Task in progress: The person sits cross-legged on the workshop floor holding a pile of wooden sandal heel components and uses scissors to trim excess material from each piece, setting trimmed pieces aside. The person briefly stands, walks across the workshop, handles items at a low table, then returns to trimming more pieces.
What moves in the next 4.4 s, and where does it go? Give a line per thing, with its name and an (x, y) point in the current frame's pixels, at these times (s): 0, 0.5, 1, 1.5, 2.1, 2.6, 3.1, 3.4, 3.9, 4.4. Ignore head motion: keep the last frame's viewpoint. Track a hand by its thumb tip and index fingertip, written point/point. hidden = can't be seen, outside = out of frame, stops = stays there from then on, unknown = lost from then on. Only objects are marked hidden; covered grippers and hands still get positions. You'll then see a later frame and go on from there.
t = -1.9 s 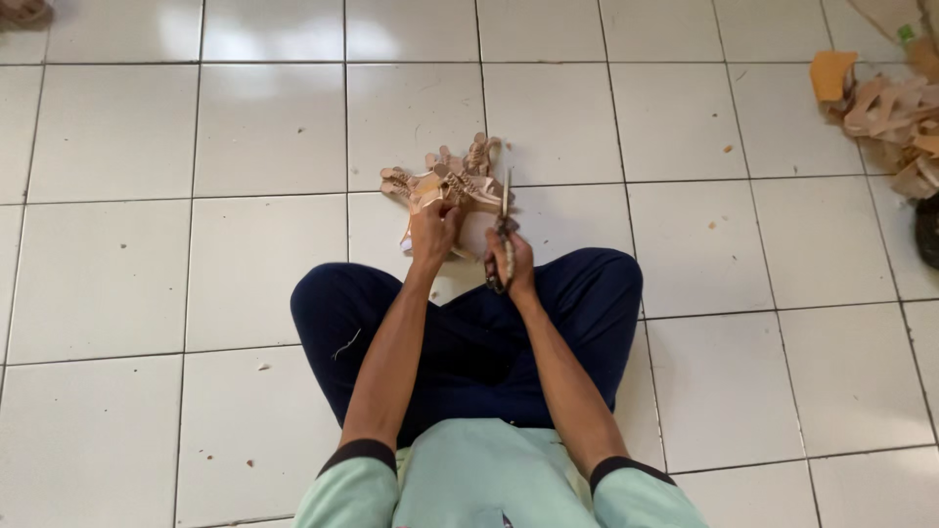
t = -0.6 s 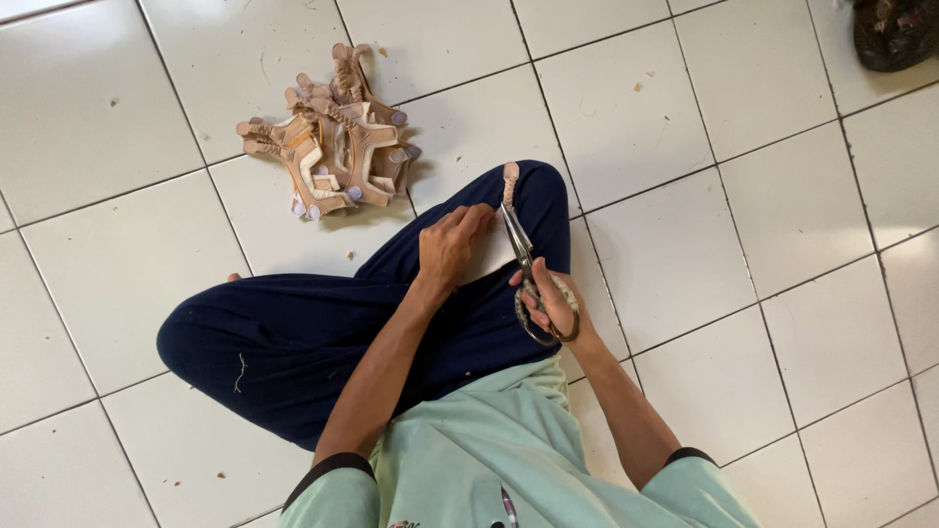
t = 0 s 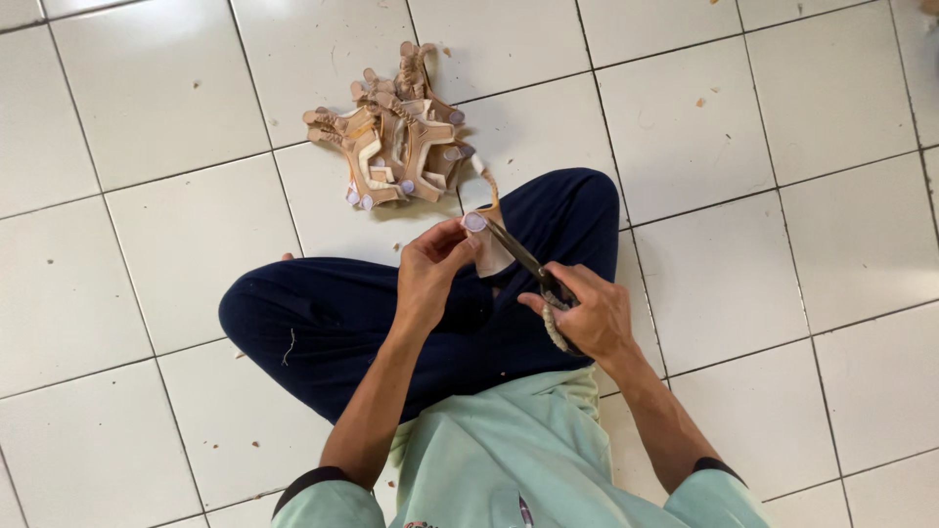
large metal scissors: (540, 279) (584, 265) (579, 313) (580, 314) (600, 272) (612, 259) (581, 275) (523, 269) (522, 267) (527, 249)
tan sandal piece with braided strap and wide backing: (487, 235) (510, 212) (539, 190) (543, 190) (556, 210) (557, 207) (462, 204) (413, 202) (406, 204) (441, 213)
left hand: (472, 242)/(474, 222) (502, 242)/(500, 220) (562, 221)/(544, 221) (555, 231)/(546, 217) (555, 197)/(556, 198) (554, 188)/(553, 194) (503, 219)/(498, 207) (455, 207)/(457, 198) (446, 207)/(446, 193) (482, 212)/(488, 205)
right hand: (523, 303)/(549, 269) (564, 276)/(575, 260) (596, 295)/(561, 326) (598, 295)/(560, 328) (619, 267)/(583, 289) (640, 237)/(593, 272) (569, 288)/(560, 283) (521, 279)/(507, 288) (523, 281)/(510, 287) (530, 254)/(511, 271)

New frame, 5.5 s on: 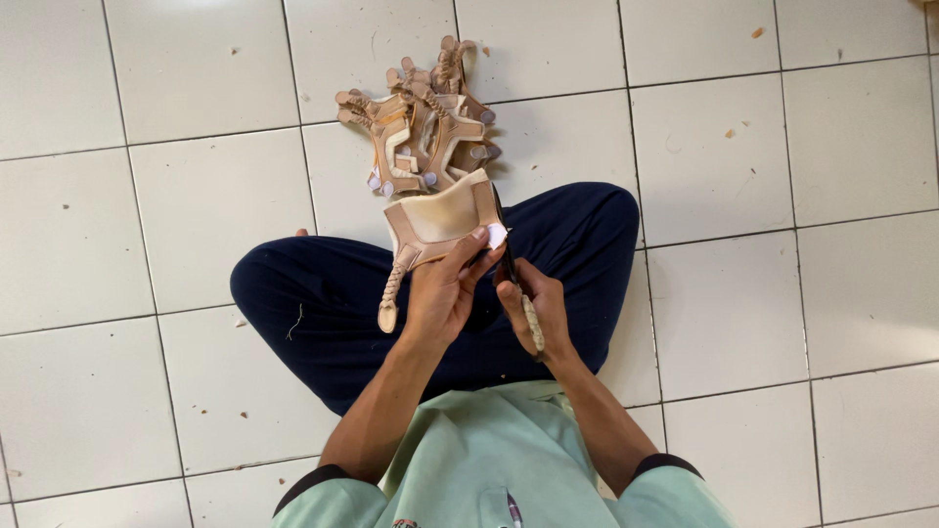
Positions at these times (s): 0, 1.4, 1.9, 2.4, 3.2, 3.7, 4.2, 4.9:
large metal scissors: (514, 274) (548, 257) (488, 274) (493, 274) (469, 294) (472, 288) (473, 289) (478, 295)
tan sandal piece with braided strap and wide backing: (440, 227) (453, 281) (406, 181) (416, 185) (394, 177) (425, 195) (434, 199) (434, 201)
left hand: (477, 233)/(485, 225) (455, 256)/(454, 234) (410, 220)/(408, 182) (420, 215)/(408, 178) (378, 195)/(372, 158) (407, 220)/(402, 178) (414, 223)/(412, 190) (415, 230)/(412, 197)
right hand: (500, 286)/(497, 289) (519, 265)/(528, 252) (488, 289)/(473, 291) (492, 287)/(484, 303) (471, 310)/(464, 315) (469, 304)/(469, 310) (467, 306)/(467, 316) (472, 307)/(470, 318)

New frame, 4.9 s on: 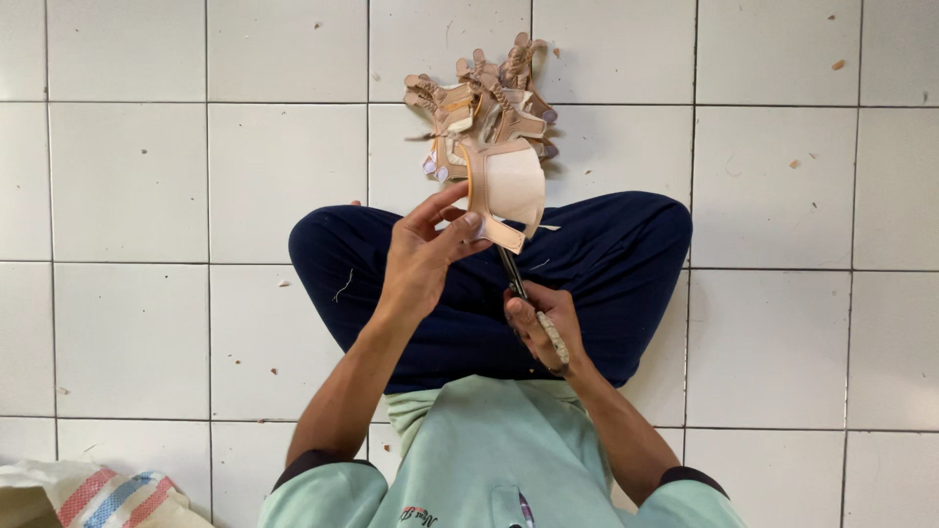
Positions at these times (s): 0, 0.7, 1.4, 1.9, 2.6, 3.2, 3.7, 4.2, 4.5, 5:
large metal scissors: (519, 289) (529, 288) (535, 295) (541, 265) (537, 265) (537, 285) (534, 300) (526, 300) (526, 303) (561, 269)
tan sandal piece with braided strap and wide backing: (493, 191) (506, 202) (494, 211) (530, 234) (467, 215) (455, 209) (460, 223) (469, 236) (472, 249) (470, 254)
left hand: (471, 216)/(471, 185) (490, 213)/(492, 178) (474, 201)/(475, 176) (505, 232)/(504, 218) (475, 206)/(465, 200) (464, 219)/(451, 173) (474, 237)/(457, 202) (470, 238)/(452, 220) (477, 246)/(466, 224) (480, 255)/(474, 238)
right hand: (513, 299)/(507, 311) (522, 291)/(513, 307) (523, 295)/(517, 315) (541, 272)/(514, 269) (535, 280)/(525, 283) (533, 300)/(525, 295) (523, 316)/(532, 322) (530, 315)/(514, 317) (521, 317)/(516, 322) (535, 283)/(540, 268)

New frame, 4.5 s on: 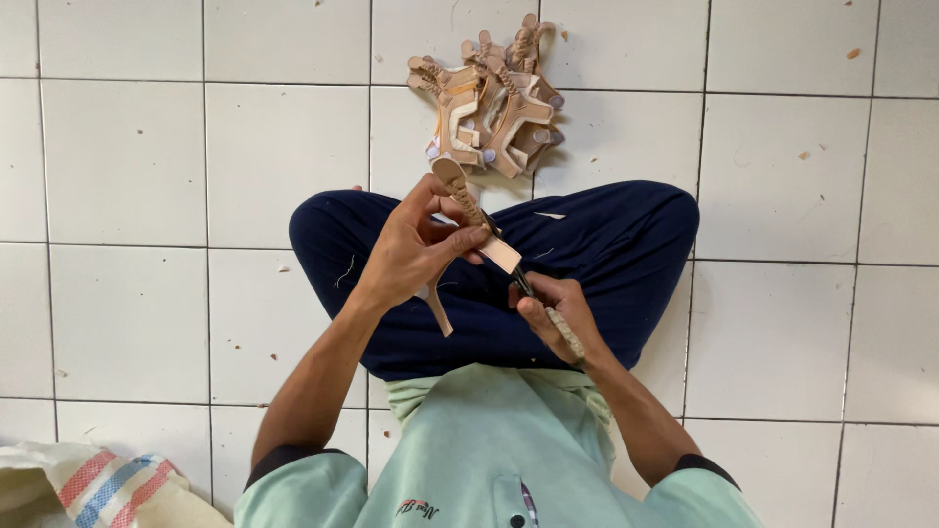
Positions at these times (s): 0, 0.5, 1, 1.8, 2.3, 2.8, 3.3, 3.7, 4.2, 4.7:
large metal scissors: (527, 289) (563, 255) (540, 240) (589, 208) (586, 197) (591, 197) (555, 119) (603, 178) (633, 285) (653, 306)
tan sandal piece with braided strap and wide backing: (472, 235) (471, 240) (482, 243) (328, 51) stops
tan sandal piece with braided strap: hidden hidden hidden (561, 77) (574, 69) (578, 86) (552, 66) (590, 130) (614, 222) (624, 230)
left hand: (478, 230)/(467, 208) (480, 239)/(475, 221) (494, 242)/(497, 223) (518, 103)/(507, 86) (566, 102)/(562, 91) (575, 90)/(569, 79) (537, 28)/(552, 34) (559, 148)/(575, 117) (612, 216)/(604, 210) (623, 238)/(629, 235)
right hand: (521, 303)/(516, 309) (536, 269)/(542, 254) (518, 238)/(527, 220) (568, 206)/(565, 209) (568, 198)/(562, 203) (585, 192)/(572, 184) (544, 126)/(561, 97) (617, 135)/(597, 130) (653, 285)/(613, 302) (670, 321)/(623, 308)

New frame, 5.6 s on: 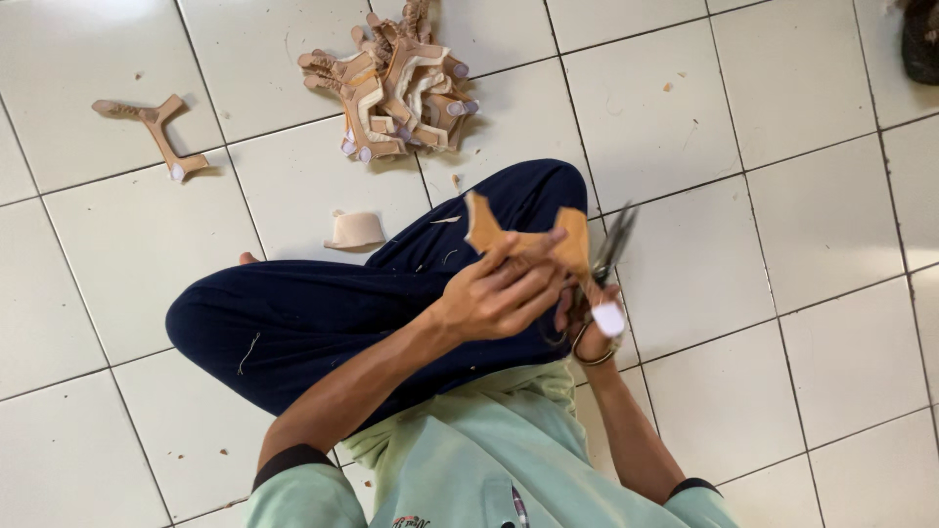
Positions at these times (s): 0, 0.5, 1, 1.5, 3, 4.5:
large metal scissors: (600, 276) (647, 290) (668, 302) (558, 271) (514, 270) (549, 305)
tan sandal piece with braided strap: (534, 246) (557, 269) (562, 269) (518, 234) (459, 227) (502, 186)
left hand: (546, 280)/(559, 271) (525, 324)/(545, 308) (538, 331)/(561, 311) (512, 221)/(508, 214) (449, 227)/(441, 207) (524, 225)/(502, 207)
right hand: (613, 282)/(574, 278) (580, 307)/(608, 283) (589, 318)/(626, 290) (557, 280)/(546, 276) (488, 294)/(521, 258) (574, 289)/(531, 322)

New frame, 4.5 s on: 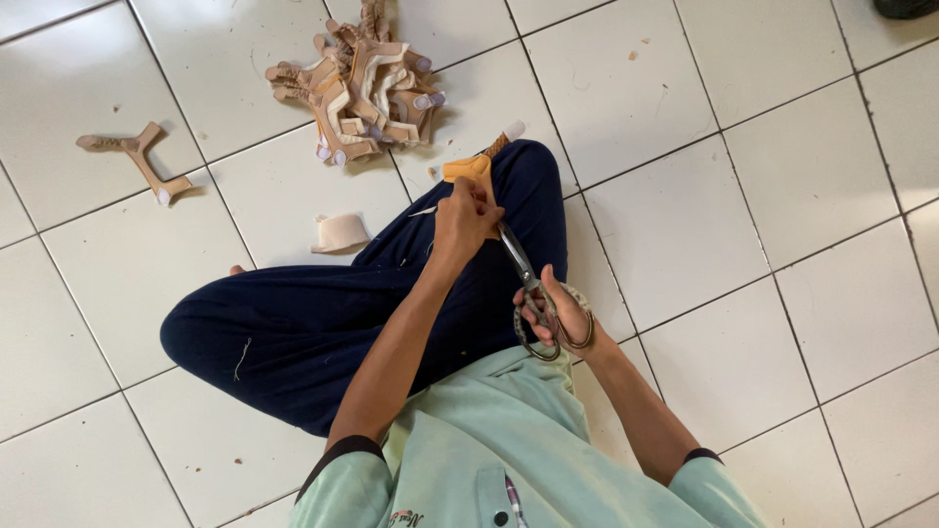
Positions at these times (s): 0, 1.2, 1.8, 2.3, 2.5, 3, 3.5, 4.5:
large metal scissors: (533, 285) (527, 218) (506, 219) (385, 222) (383, 239) (399, 241) (399, 225) (409, 232)
tan sandal piece with braided strap: (474, 173) (482, 167) (372, 239) (190, 233) (213, 243) (230, 249) (301, 240) (271, 178)
left hand: (500, 209)/(477, 194) (495, 208)/(462, 205) (396, 231)/(406, 209) (236, 191)/(220, 164) (258, 201)/(246, 178) (271, 208)/(263, 184) (341, 208)/(330, 186) (306, 199)/(293, 181)
right hand: (554, 266)/(517, 303) (541, 207)/(519, 237) (472, 205)/(463, 217) (389, 240)/(386, 242) (388, 255)/(383, 260) (398, 259)/(406, 264) (403, 237)/(393, 248) (415, 245)/(413, 259)

